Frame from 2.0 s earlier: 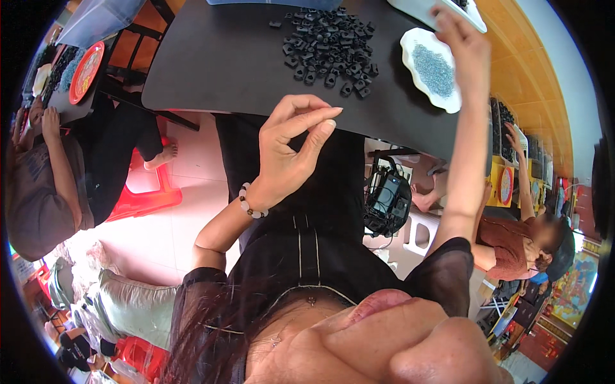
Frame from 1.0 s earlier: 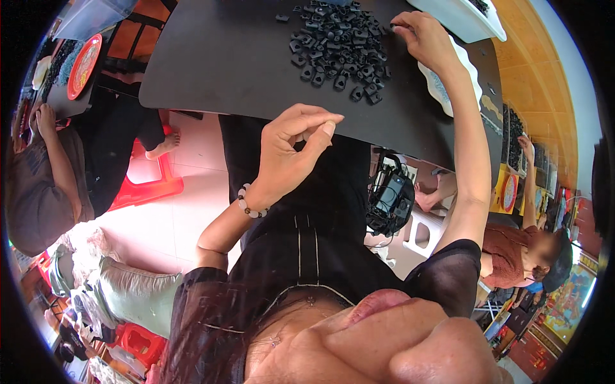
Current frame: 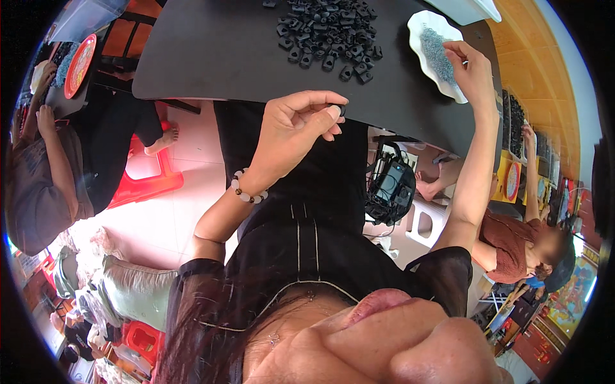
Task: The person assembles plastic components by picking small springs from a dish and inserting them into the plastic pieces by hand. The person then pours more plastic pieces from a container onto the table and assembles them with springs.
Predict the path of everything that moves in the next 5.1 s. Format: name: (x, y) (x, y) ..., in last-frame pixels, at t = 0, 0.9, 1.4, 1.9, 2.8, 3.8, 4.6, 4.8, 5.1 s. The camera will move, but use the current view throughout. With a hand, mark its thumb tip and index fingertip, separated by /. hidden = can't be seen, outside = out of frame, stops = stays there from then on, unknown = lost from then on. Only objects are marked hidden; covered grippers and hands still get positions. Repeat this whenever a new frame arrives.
black plastic housing: (342, 109) (355, 99) (362, 93) (358, 99) (341, 119) (336, 115) (328, 110) (329, 108) (339, 110)
small metal spring: hidden (445, 41) (395, 86) (358, 97) hidden hidden hidden hidden hidden
black plastic plunger: hidden hidden hidden hidden hidden hidden (362, 53) (348, 92) (353, 88)
left hand: (338, 111)/(344, 100) (346, 99)/(353, 96) (355, 86)/(372, 93) (353, 99)/(363, 104) (334, 112)/(347, 128) (328, 118)/(337, 108) (320, 115)/(329, 103) (324, 113)/(332, 100) (331, 114)/(339, 102)
right hand: (450, 51)/(448, 43) (450, 38)/(445, 39) (409, 78)/(403, 80) (362, 99)/(364, 96) (343, 115)/(339, 108) (338, 122)/(336, 106) (363, 51)/(355, 47) (354, 84)/(342, 81) (362, 88)/(352, 81)

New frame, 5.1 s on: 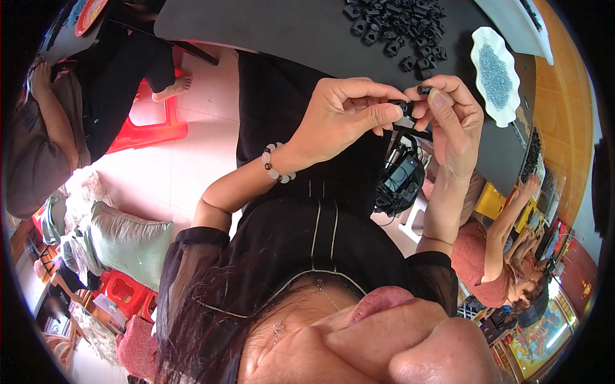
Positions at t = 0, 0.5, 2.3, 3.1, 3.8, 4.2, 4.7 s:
black plastic housing: (404, 108) (401, 106) (394, 132) (397, 126) (398, 128) hidden hidden
black plastic plunger: (424, 90) (439, 100) (399, 133) (409, 128) (405, 130) hidden hidden
left hand: (397, 111)/(404, 99) (397, 112)/(404, 99) (385, 135)/(397, 121) (394, 133)/(403, 111) (392, 139)/(401, 111) (378, 111)/(381, 101) (372, 99)/(378, 96)
right hand: (434, 94)/(424, 82) (450, 97)/(434, 83) (399, 127)/(406, 133) (432, 123)/(388, 109) (428, 122)/(393, 105) unknown

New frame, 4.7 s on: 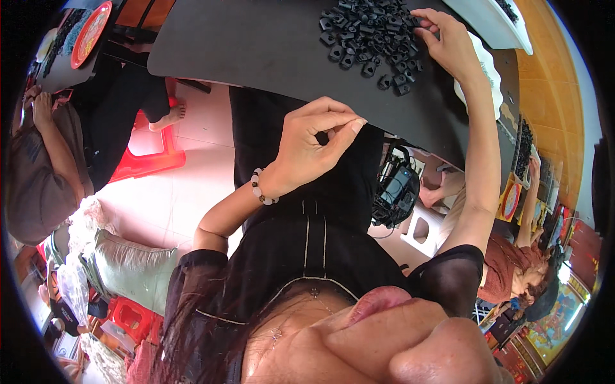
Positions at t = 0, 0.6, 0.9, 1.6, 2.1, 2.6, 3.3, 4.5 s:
black plastic housing: (415, 22) (388, 97) (380, 102) (371, 104) (389, 110) (380, 116) (370, 113) (364, 118)
small metal spring: hidden hidden hidden hidden (437, 81) (383, 112) (374, 112) (368, 116)
left hand: (356, 125)/(363, 122) (387, 109)/(389, 91) (381, 112)/(384, 95) (374, 117)/(375, 98) (389, 122)/(392, 101) (381, 127)/(383, 110) (370, 125)/(372, 109) (363, 131)/(367, 114)
right hand: (422, 28)/(416, 13) (400, 105)/(401, 86) (410, 108)/(409, 90) (466, 41)/(470, 43) (452, 75)/(441, 72) (392, 111)/(388, 101) (431, 76)/(431, 68) (400, 94)/(393, 82)

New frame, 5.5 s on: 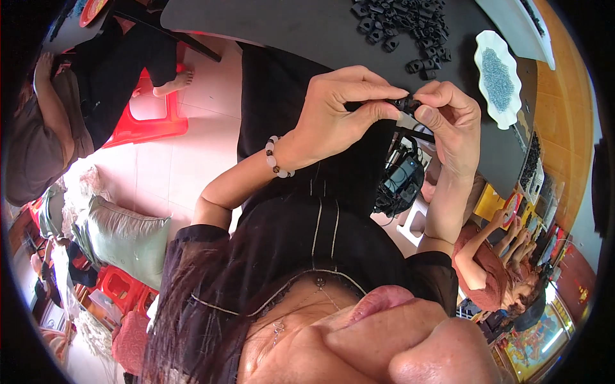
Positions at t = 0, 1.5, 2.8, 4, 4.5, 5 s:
black plastic housing: (402, 104) (420, 116) hidden hidden hidden hidden
black plastic plunger: (413, 107) (429, 119) hidden hidden hidden hidden
black plastic housing: hidden hidden hidden (385, 65) (381, 48) (408, 58)
left hand: (395, 116)/(404, 95) (409, 116)/(425, 101) (381, 107)/(395, 102) (378, 66)/(387, 60) (372, 48)/(381, 43) (404, 48)/(407, 54)
right hand: (415, 111)/(419, 102) (443, 122)/(409, 90) (519, 32)/(520, 27) (407, 47)/(409, 31) (420, 27)/(424, 22) (465, 39)/(468, 33)

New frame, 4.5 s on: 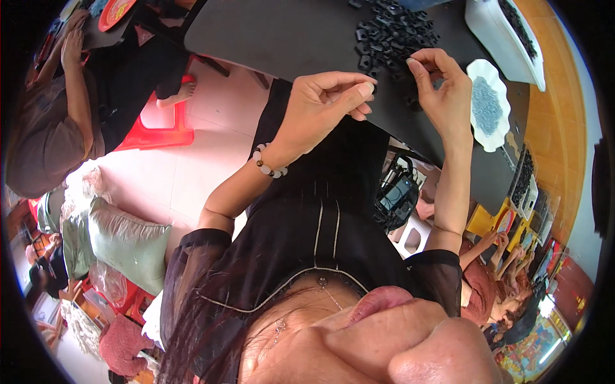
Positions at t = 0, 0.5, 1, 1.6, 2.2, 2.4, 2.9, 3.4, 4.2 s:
black plastic housing: (372, 87) (396, 95) (418, 100) (417, 102) (430, 103) hidden hidden hidden hidden
small metal spring: hidden hidden hidden hidden (493, 87) (497, 93) (507, 108) (500, 104) (447, 104)
left hand: (364, 88)/(372, 82) (392, 87)/(396, 90) (416, 95)/(418, 98) (412, 102)/(415, 96) (434, 105)/(435, 98) (465, 102)/(467, 93) (505, 113)/(504, 101) (495, 108)/(487, 115) (440, 89)/(451, 100)
right hand: (409, 64)/(413, 58) (451, 71)/(455, 64) (488, 83)/(489, 81) (487, 82)/(487, 78) (498, 89)/(497, 80) (503, 96)/(499, 88) (513, 113)/(508, 104) (502, 112)/(501, 101) (453, 107)/(457, 97)

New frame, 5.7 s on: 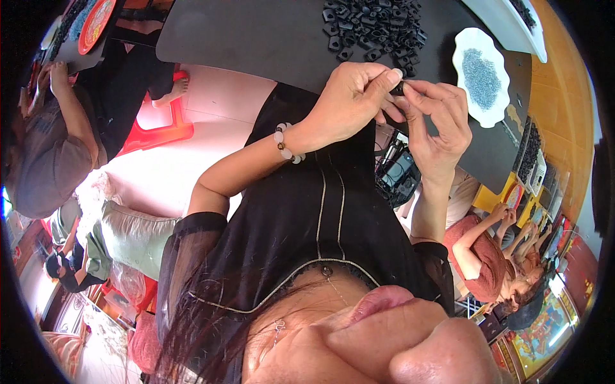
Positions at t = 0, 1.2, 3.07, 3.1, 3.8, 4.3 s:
black plastic housing: (398, 87) (383, 114) (379, 96) (381, 95) (390, 102) (395, 100)
small metal spring: (403, 84) (386, 112) (384, 95) (386, 94) hidden hidden
black plastic plunger: hidden hidden (418, 75) (419, 77) (402, 104) (405, 103)
left hand: (399, 72)/(403, 95) (383, 118)/(386, 113) (378, 102)/(386, 93) (379, 101)/(387, 91) (385, 109)/(393, 93) (392, 106)/(398, 92)
right hand: (407, 100)/(411, 89) (430, 77)/(431, 66) (431, 74)/(415, 61) (431, 77)/(415, 64) (409, 105)/(405, 94) (410, 103)/(407, 99)

